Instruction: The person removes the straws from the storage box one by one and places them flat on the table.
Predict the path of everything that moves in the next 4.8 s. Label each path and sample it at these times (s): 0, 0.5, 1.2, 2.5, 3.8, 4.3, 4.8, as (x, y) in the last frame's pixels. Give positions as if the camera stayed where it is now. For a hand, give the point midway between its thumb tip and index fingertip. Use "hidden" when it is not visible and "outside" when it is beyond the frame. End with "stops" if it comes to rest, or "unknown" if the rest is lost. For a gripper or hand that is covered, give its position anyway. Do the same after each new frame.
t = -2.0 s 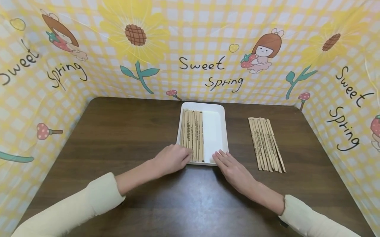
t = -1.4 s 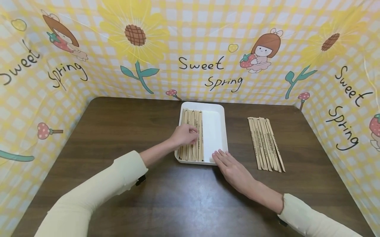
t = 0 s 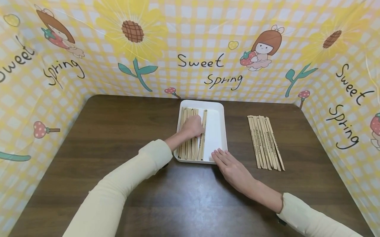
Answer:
paper-wrapped straw: (199, 135) (202, 135) (203, 131) (170, 127) (158, 134) stops
left hand: (193, 131) (195, 130) (195, 128) (165, 123) (152, 129) (161, 119) (189, 127)

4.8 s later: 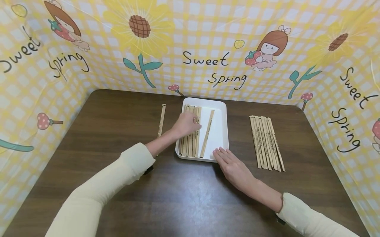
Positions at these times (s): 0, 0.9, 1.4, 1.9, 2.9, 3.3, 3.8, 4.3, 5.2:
paper-wrapped straw: (207, 134) (208, 134) (203, 124) (183, 116) (156, 126) (155, 129) stops
left hand: (192, 125) (201, 136) (197, 127) (178, 116) (150, 123) (150, 126) (151, 126) (163, 119) (192, 130)

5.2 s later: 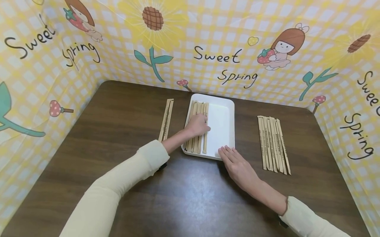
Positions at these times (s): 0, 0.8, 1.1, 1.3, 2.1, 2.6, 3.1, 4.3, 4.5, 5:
paper-wrapped straw: (206, 128) (207, 129) (209, 128) (209, 125) (180, 109) (163, 117) (161, 123) stops
left hand: (199, 127) (200, 127) (201, 127) (203, 125) (175, 107) (157, 115) (155, 119) (183, 115) (189, 122) (194, 127)

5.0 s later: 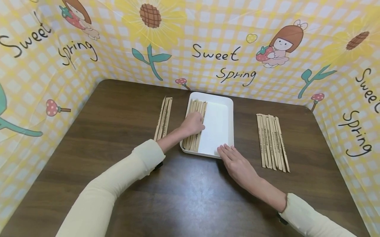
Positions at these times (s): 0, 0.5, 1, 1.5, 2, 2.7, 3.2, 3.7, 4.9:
paper-wrapped straw: hidden hidden (198, 127) (199, 127) (201, 126) (197, 115) (184, 108) (165, 112) (156, 121)
left hand: (193, 125) (193, 124) (192, 121) (194, 122) (196, 123) (190, 112) (178, 108) (158, 111) (152, 116)

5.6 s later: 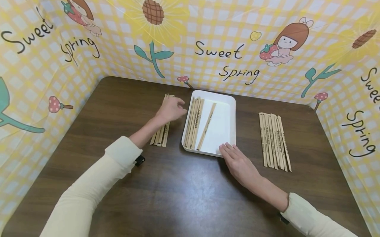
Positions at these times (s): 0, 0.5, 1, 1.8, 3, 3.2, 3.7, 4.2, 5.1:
paper-wrapped straw: (206, 126) (206, 126) (207, 127) (207, 122) (175, 107) (165, 110) (159, 114) (156, 118) (156, 118)
left hand: (179, 107) (201, 122) (201, 128) (200, 123) (170, 105) (160, 107) (153, 111) (152, 113) (167, 110)

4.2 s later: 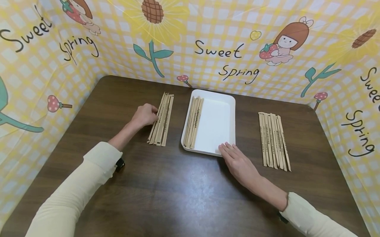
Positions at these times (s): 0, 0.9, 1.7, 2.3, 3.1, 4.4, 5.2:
paper-wrapped straw: hidden (194, 123) (194, 123) (194, 123) (197, 123) (199, 118) (181, 111)
paper-wrapped straw: (197, 123) (197, 123) (197, 123) (197, 123) (200, 124) (205, 126) (205, 126)
left hand: (151, 113) (167, 109) (189, 117) (191, 119) (191, 119) (189, 114) (175, 109)

